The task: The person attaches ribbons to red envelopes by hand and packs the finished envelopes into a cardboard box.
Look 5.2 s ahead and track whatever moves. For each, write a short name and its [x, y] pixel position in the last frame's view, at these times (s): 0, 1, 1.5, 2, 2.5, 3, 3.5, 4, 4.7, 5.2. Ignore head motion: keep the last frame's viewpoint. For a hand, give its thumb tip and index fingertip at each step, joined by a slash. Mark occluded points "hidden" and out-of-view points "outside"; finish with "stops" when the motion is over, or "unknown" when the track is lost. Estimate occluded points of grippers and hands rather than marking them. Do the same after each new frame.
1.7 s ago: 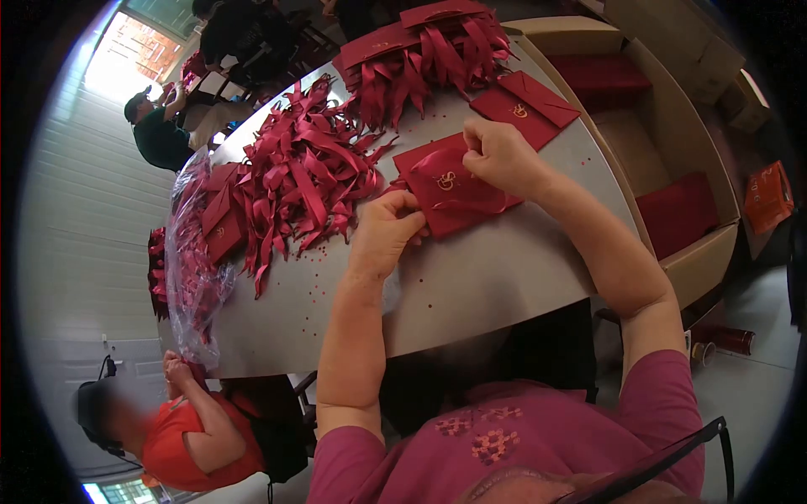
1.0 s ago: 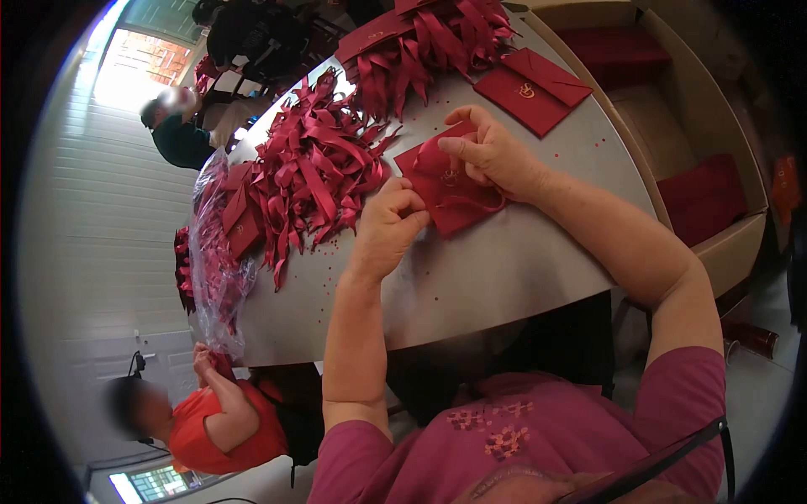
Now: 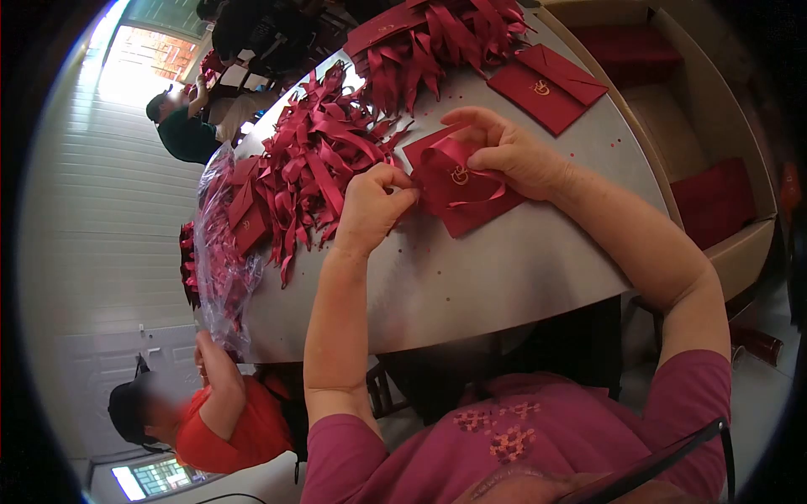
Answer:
red envelope with gold logo: [462, 180] [461, 191] [462, 194] [462, 197] [465, 201] [470, 209] [470, 208] [465, 188] [466, 200] [467, 202]
red satin ribbon: [456, 161] [462, 172] [472, 179] [473, 178] [463, 180] [462, 195] [463, 185] [447, 162] [431, 189] [428, 200]
left hand: [412, 194]/[408, 195] [407, 188]/[407, 177] [429, 226]/[428, 209] [427, 223]/[424, 217] [429, 237]/[420, 237] [434, 268]/[424, 272] [457, 254]/[457, 245] [426, 212]/[424, 207] [407, 234]/[408, 229] [396, 244]/[396, 241]
right hand: [471, 163]/[443, 121] [465, 169]/[444, 145] [464, 165]/[444, 145] [465, 159]/[446, 146] [465, 165]/[455, 164] [461, 174]/[454, 174] [462, 160]/[452, 163] [465, 150]/[452, 143] [462, 155]/[460, 159] [459, 143]/[457, 170]

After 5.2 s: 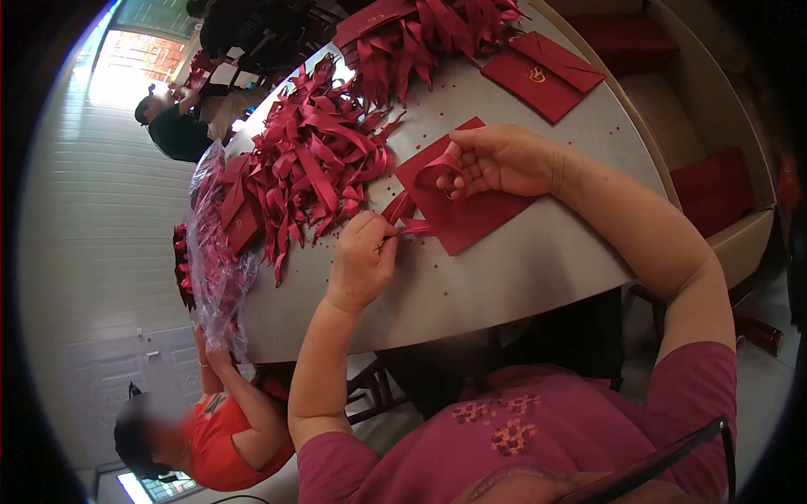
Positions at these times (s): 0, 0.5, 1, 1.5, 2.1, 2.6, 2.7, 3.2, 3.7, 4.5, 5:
red envelope with gold logo: [463, 193] [463, 195] [464, 194] [441, 178] [360, 62] [362, 17] stops
red envelope with gold logo: [542, 77] [542, 77] [542, 77] [542, 77] [542, 77] [542, 77] [542, 77] [506, 128] [485, 174] [493, 247] [487, 196]
red satin ribbon: [422, 192] [412, 224] [402, 234] [401, 261] [334, 135] hidden hidden hidden hidden hidden hidden
left hand: [390, 238]/[391, 235] [365, 260]/[363, 256] [362, 219]/[355, 195] [413, 208]/[405, 175] [321, 167]/[355, 176] [427, 190]/[415, 182] [418, 188]/[409, 183] [425, 194]/[422, 198] [459, 192]/[442, 193] [452, 217]/[458, 182] [431, 180]/[438, 166]
right hand: [454, 132]/[453, 160] [451, 142]/[445, 165] [443, 150]/[439, 174] [442, 210]/[436, 197] [384, 88]/[348, 64] [377, 47]/[351, 13] [414, 42]/[395, 7] [498, 187]/[533, 128] [463, 244]/[498, 205] [354, 173]/[352, 169] [284, 48]/[284, 42]

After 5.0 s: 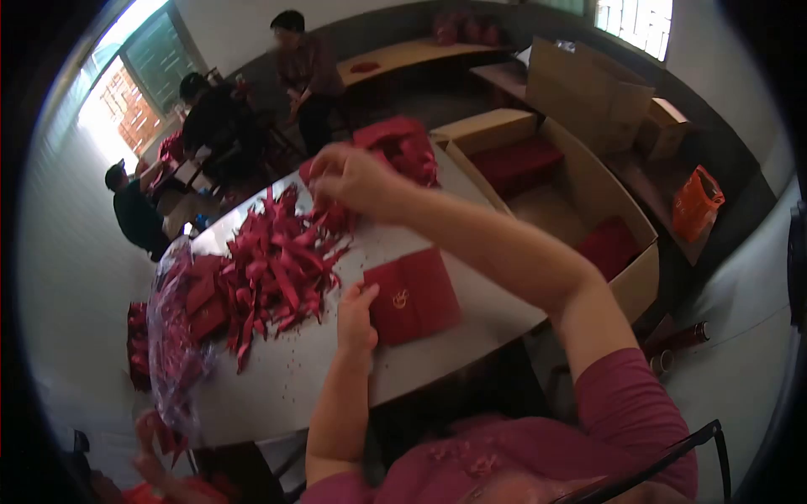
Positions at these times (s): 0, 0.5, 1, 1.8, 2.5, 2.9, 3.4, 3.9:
red satin ribbon: [330, 208] [488, 230] [514, 302] stops
right hand: [313, 185]/[310, 180] [417, 231]/[416, 226] [392, 269]/[391, 266] [395, 284]/[393, 278] stops

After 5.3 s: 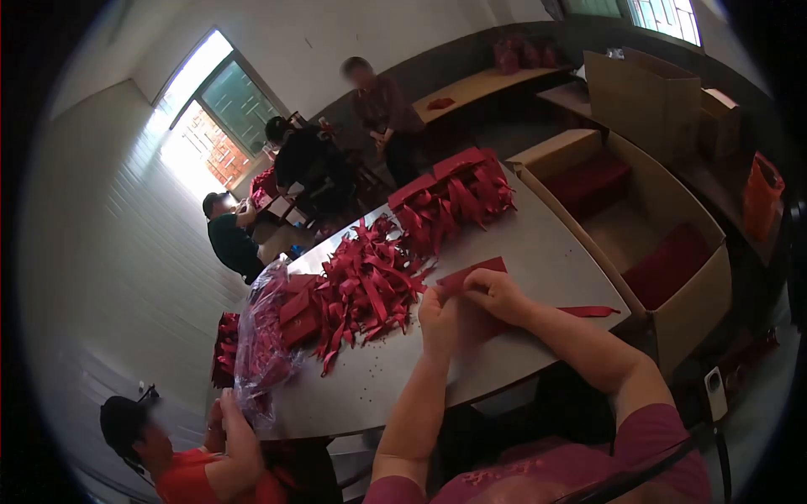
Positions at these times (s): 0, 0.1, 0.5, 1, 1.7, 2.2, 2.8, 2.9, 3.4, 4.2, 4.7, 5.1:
red envelope with gold logo: [475, 302] [479, 305] [488, 311] [489, 313] [490, 315] [490, 317] [486, 316] [486, 316] [490, 320] [503, 320] stops
red satin ribbon: [576, 311] [574, 312] [581, 314] [581, 314] [584, 314] [584, 315] [592, 327] [586, 324] [549, 309] [566, 308] stops
left hand: [454, 296]/[454, 288] [456, 295]/[457, 287] [462, 297]/[462, 288] [453, 289]/[461, 288] [458, 295]/[462, 291] [460, 296]/[459, 296] [444, 292]/[456, 284] [445, 293]/[454, 286] [462, 299]/[462, 297] [474, 302]/[476, 298] stops
right hand: [467, 296]/[468, 289] [469, 287]/[472, 280] [479, 275]/[481, 271] [479, 279]/[481, 274] [478, 279]/[481, 275] [478, 281]/[482, 276] [475, 291]/[474, 286] [471, 293]/[468, 288] [468, 302]/[470, 299] [476, 298]/[475, 292] [477, 300]/[474, 295] [465, 299]/[462, 291]

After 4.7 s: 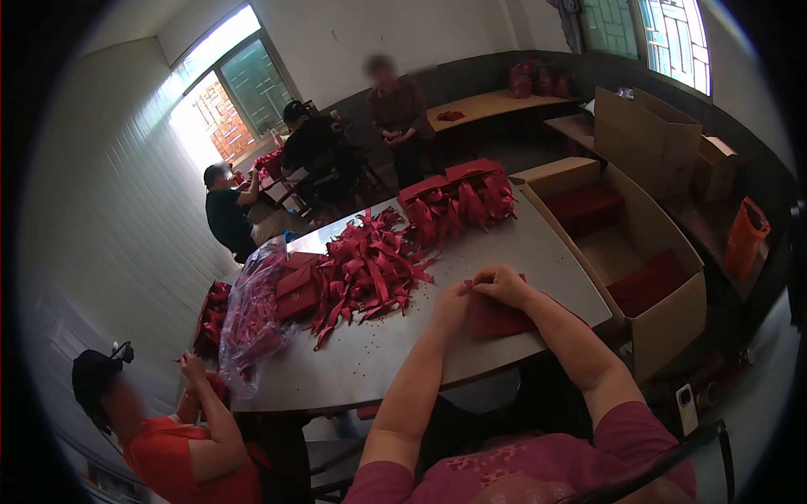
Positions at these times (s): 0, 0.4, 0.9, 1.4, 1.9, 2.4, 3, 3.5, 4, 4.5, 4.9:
red satin ribbon: [561, 306] [557, 303] [552, 300] [543, 296] stops
right hand: [477, 289]/[475, 285] [467, 287]/[464, 280] [412, 228]/[408, 217] [454, 278]/[453, 273] [645, 497]/[650, 489] [650, 460]/[668, 441] [650, 452]/[673, 426] [710, 431]/[730, 397] [702, 457]/[731, 421] [686, 479]/[724, 444] [697, 420]/[736, 370]

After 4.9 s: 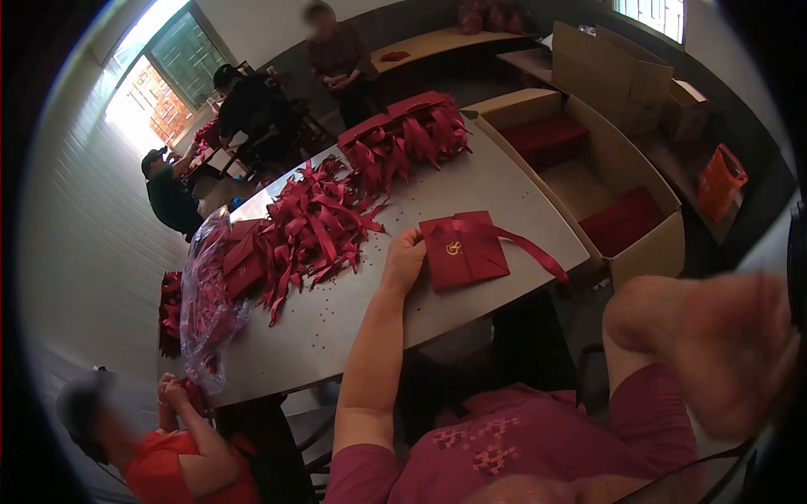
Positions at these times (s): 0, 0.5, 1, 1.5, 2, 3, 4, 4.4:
red satin ribbon: [508, 236] [521, 240] [516, 232] [478, 232] [474, 213] [457, 221] [468, 217] [450, 217]
left hand: [435, 236]/[436, 232] [431, 239]/[437, 232] [405, 246]/[402, 247] [405, 239]/[404, 242] [402, 240]/[399, 247] [438, 243]/[433, 238] [438, 243]/[433, 243] [440, 248]/[435, 246]

